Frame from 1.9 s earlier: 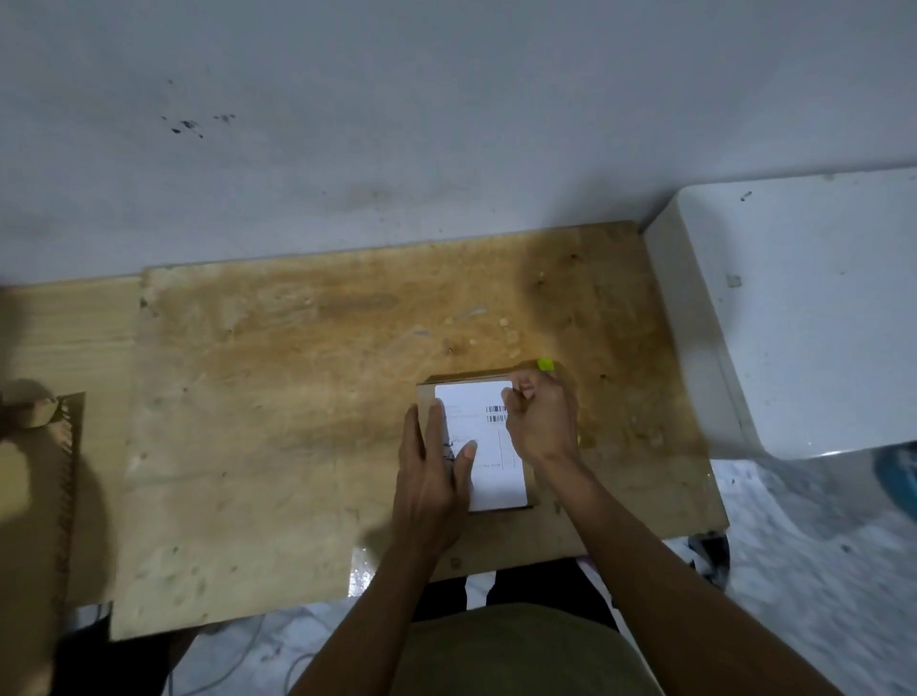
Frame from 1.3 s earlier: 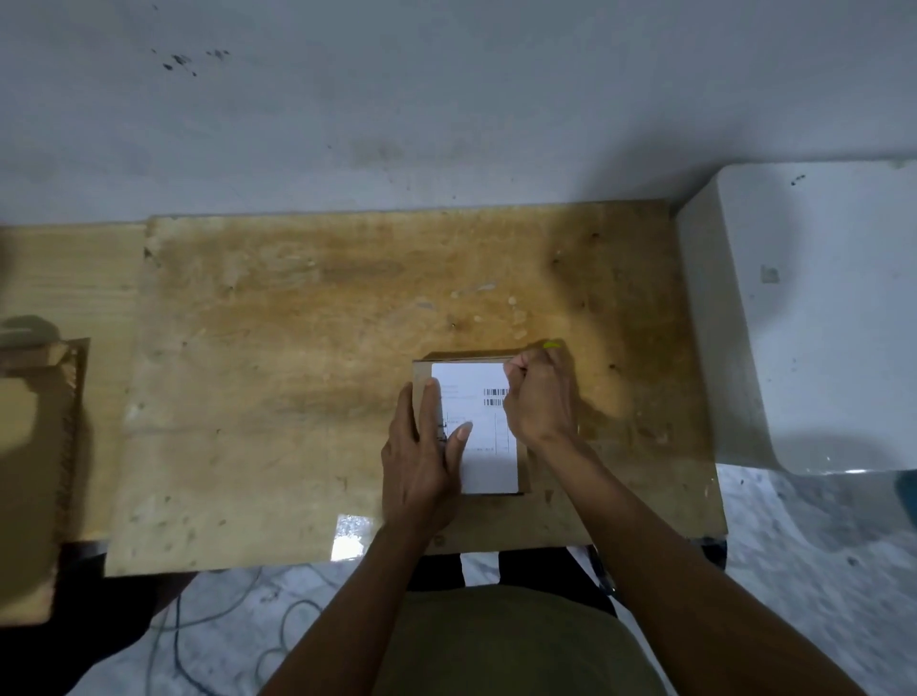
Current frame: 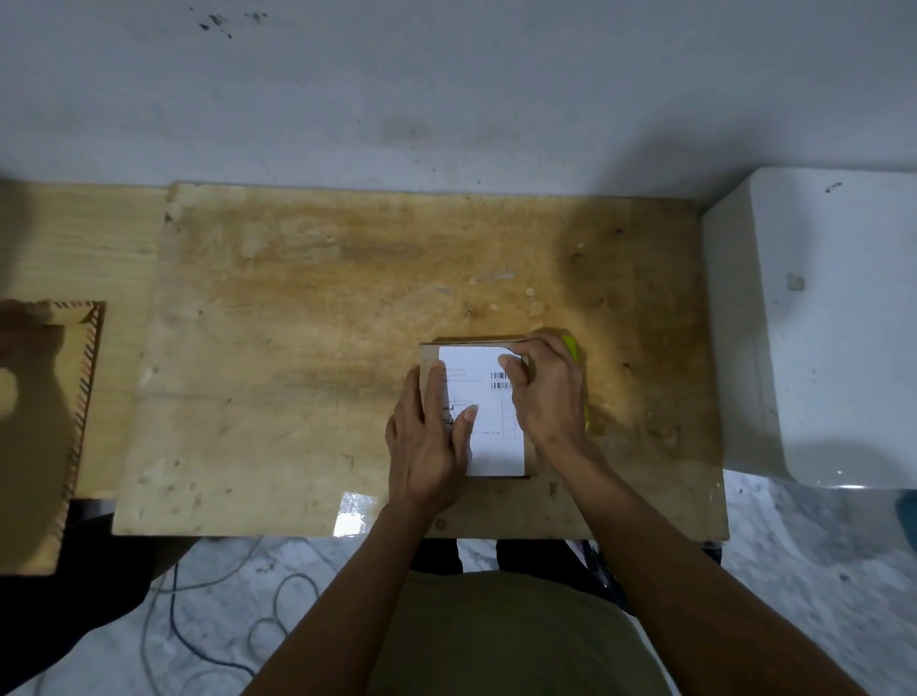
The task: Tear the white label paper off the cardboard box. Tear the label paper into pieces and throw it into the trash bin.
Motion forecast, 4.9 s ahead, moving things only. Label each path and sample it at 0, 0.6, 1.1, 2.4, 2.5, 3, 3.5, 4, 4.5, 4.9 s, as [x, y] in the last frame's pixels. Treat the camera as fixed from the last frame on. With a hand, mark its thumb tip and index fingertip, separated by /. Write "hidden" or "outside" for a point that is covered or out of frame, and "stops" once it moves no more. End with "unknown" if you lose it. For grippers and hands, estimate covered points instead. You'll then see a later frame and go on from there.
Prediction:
white label paper: [481, 410] [484, 414] [488, 409] [517, 319] [491, 331] [467, 363] [453, 363] [438, 353] [433, 366] [445, 368]
left hand: [467, 408]/[435, 365] [465, 409]/[430, 364] [450, 409]/[430, 364] [435, 377]/[400, 326] [464, 369]/[431, 303] [456, 360]/[437, 305] [428, 348]/[419, 307] [414, 330]/[413, 305] [421, 310]/[429, 327] [454, 324]/[455, 303]
right hand: [509, 357]/[514, 354] [524, 354]/[522, 360] [531, 353]/[534, 362] [568, 299]/[571, 304] [542, 305]/[542, 313] [532, 304]/[539, 294] [532, 305]/[531, 291] [457, 344]/[468, 311] [469, 332]/[471, 330] [489, 310]/[484, 312]

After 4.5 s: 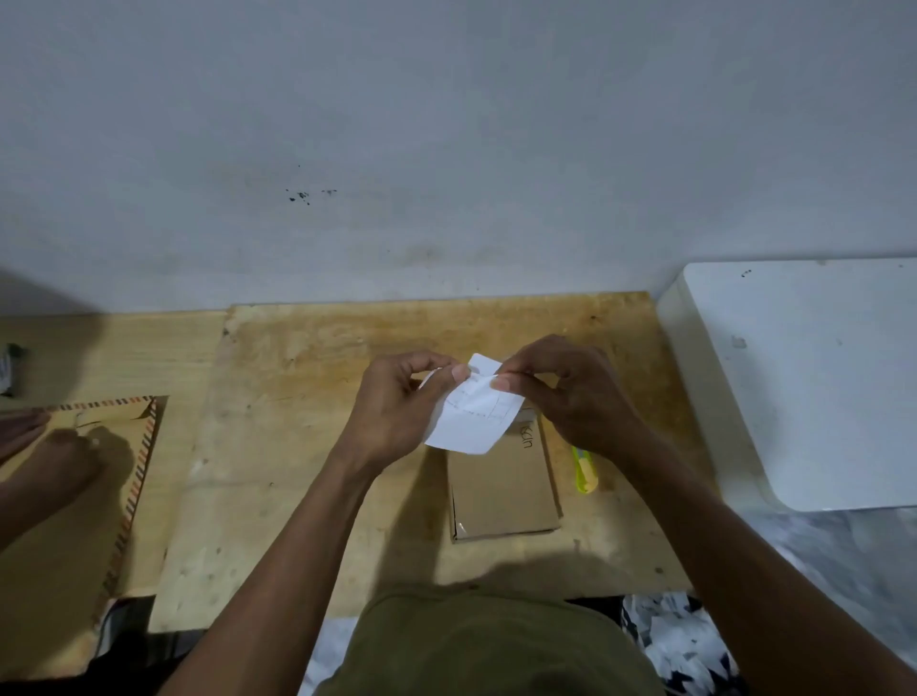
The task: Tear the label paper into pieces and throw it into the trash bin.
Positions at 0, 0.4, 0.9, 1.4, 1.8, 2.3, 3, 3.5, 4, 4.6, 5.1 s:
white label paper: [473, 408] [484, 406] [494, 391] [432, 354] [498, 377] [510, 392] [557, 363] [495, 316] [652, 410] [861, 681] [798, 637]
left hand: [461, 366]/[468, 378] [490, 369]/[488, 356] [483, 370]/[483, 374] [414, 336]/[420, 341] [476, 354]/[475, 328] [498, 369]/[505, 365] [534, 334]/[537, 331] [469, 299]/[472, 296] [626, 380]/[632, 378] [861, 662]/[861, 663] [811, 645]/[799, 621]
right hand: [500, 375]/[499, 378] [513, 359]/[508, 362] [514, 360]/[517, 364] [600, 306]/[589, 319] [503, 340]/[501, 310] [529, 352]/[530, 349] [581, 332]/[574, 344] [668, 323]/[664, 322] [835, 458]/[823, 465] outside [845, 676]/[843, 674]

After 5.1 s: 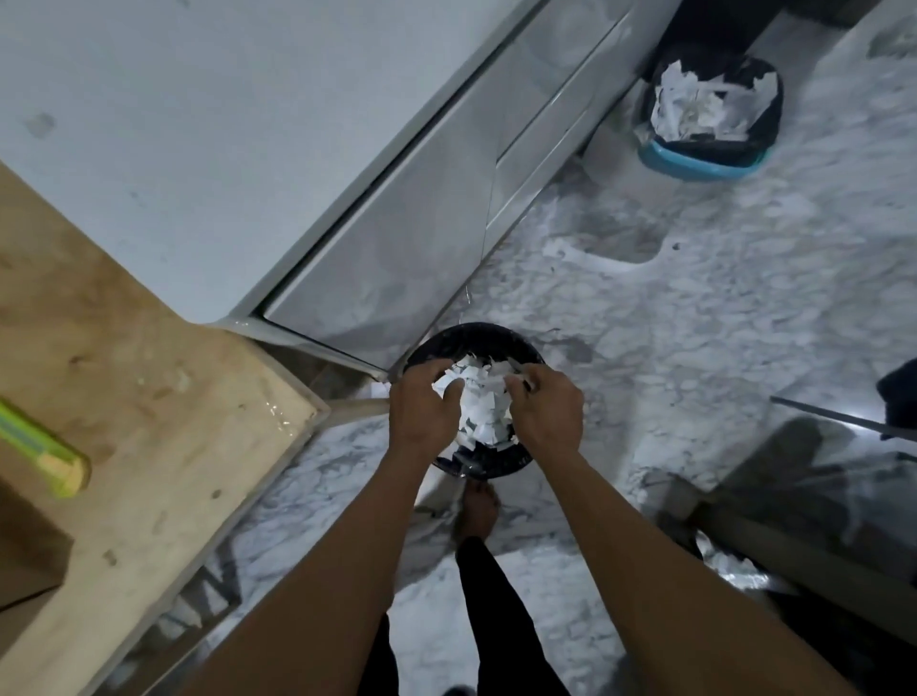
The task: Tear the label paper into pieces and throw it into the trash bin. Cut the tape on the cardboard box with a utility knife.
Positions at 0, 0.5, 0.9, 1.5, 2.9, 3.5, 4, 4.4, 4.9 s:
white label paper: [456, 380] [465, 419] hidden hidden hidden hidden hidden hidden hidden
yellow-green utility knife: [36, 448] [36, 448] [36, 448] [36, 448] outside outside outside outside outside
left hand: [461, 382]/[452, 364] [430, 375]/[419, 353] [190, 505]/[197, 465] outside outside outside outside outside outside
right hand: [510, 375]/[520, 369] [508, 360]/[521, 350] [334, 431]/[344, 384] outside outside outside outside outside outside

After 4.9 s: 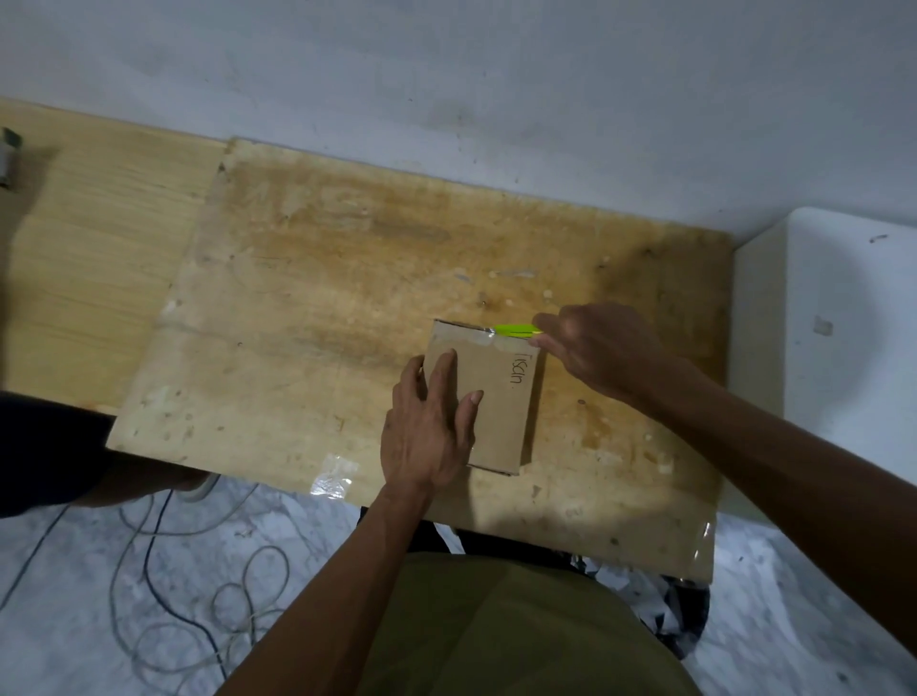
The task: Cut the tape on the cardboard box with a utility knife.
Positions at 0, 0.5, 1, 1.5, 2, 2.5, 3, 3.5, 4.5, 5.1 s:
small brown cardboard box: [480, 397] [480, 397] [480, 397] [469, 392] [470, 373] [473, 372] stops
yellow-green utility knife: [530, 332] [574, 341] [611, 373] [548, 451] [555, 340] [561, 340] [572, 402] [559, 392] [552, 387] [545, 402]
left hand: [474, 392]/[447, 355] [473, 390]/[444, 352] [479, 391]/[448, 352] [488, 367]/[485, 308] [443, 384]/[402, 331] [473, 445]/[442, 339] [480, 426]/[468, 330] [480, 426]/[469, 330] [481, 416]/[476, 328] [483, 415]/[474, 328]
right hand: [531, 335]/[550, 330] [576, 352]/[580, 338] [619, 382]/[613, 403] [558, 438]/[535, 447] [564, 333]/[549, 371] [564, 333]/[549, 357] [569, 397]/[577, 373] [557, 385]/[572, 359] [548, 392]/[566, 365] [543, 411]/[563, 382]

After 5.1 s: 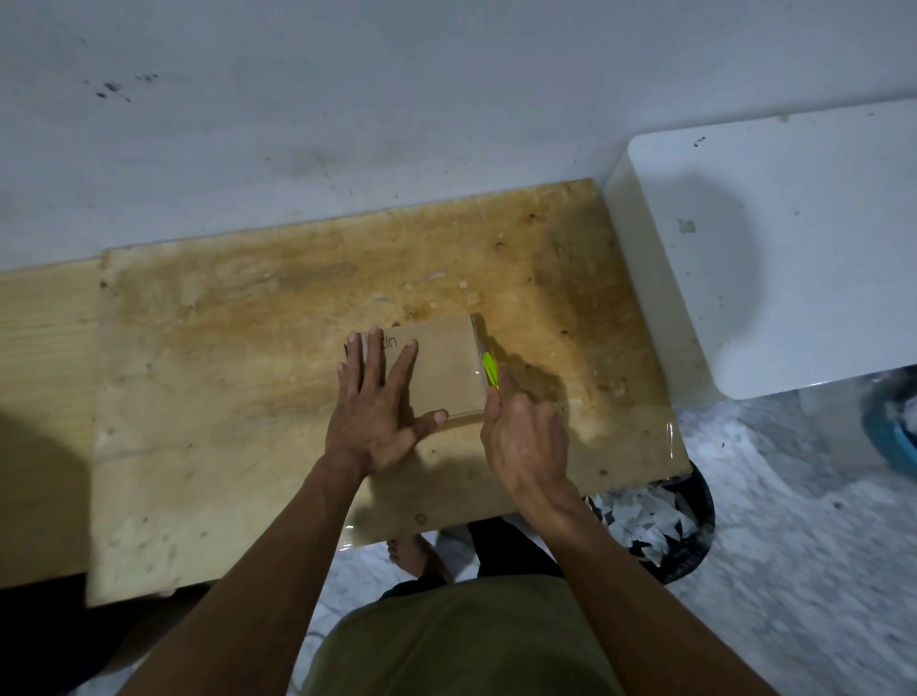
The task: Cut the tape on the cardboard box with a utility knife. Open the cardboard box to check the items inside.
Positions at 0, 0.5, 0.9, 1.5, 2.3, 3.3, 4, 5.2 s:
small brown cardboard box: [423, 373] [423, 373] [423, 373] [423, 373] [423, 373] [408, 392] [392, 385] [402, 373]
yellow-green utility knife: [493, 377] [499, 407] [507, 439] [554, 378] [541, 354] [547, 361] stops
left hand: [445, 411]/[408, 340] [445, 413]/[408, 339] [445, 415]/[408, 340] [443, 420]/[411, 345] [442, 419]/[403, 345] [352, 389]/[331, 372] [313, 302]/[305, 292] [368, 349]/[340, 305]
right hand: [494, 386]/[501, 355] [495, 427]/[505, 386] [507, 456]/[513, 423] [559, 377]/[552, 390] [545, 356]/[554, 343] [469, 364]/[469, 333] [442, 291]/[451, 276] [425, 350]/[442, 309]

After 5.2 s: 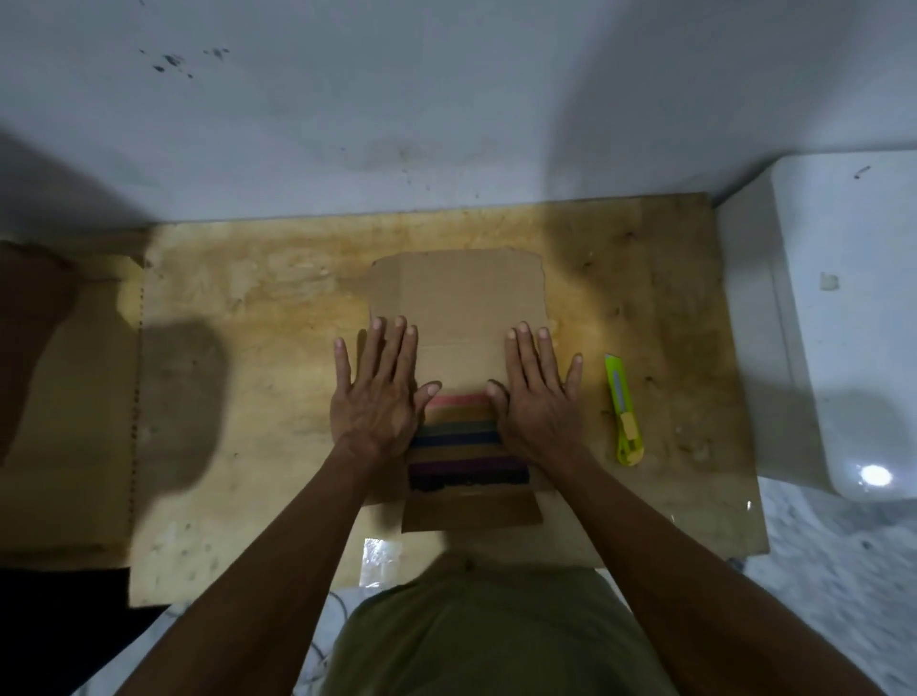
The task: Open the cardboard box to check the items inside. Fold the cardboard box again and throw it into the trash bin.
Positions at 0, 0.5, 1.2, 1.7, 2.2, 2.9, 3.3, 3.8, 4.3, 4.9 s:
small brown cardboard box: [463, 402] [465, 411] [463, 411] [465, 410] [466, 420] [472, 484] [469, 477] [459, 442] [461, 441] [468, 441]
left hand: [433, 378]/[405, 323] [453, 467]/[414, 406] [438, 441]/[395, 394] [379, 314]/[346, 321] [329, 317]/[391, 330] [427, 436]/[424, 402] [457, 480]/[429, 420] [450, 442]/[410, 381] [433, 449]/[352, 394] [447, 429]/[424, 390]
right hand: [494, 384]/[516, 338] [478, 470]/[505, 414] [491, 441]/[514, 395] [533, 304]/[561, 291] [577, 296]/[545, 314] [504, 445]/[503, 407] [501, 462]/[515, 408] [485, 435]/[502, 385] [514, 435]/[554, 386] [482, 434]/[512, 382]

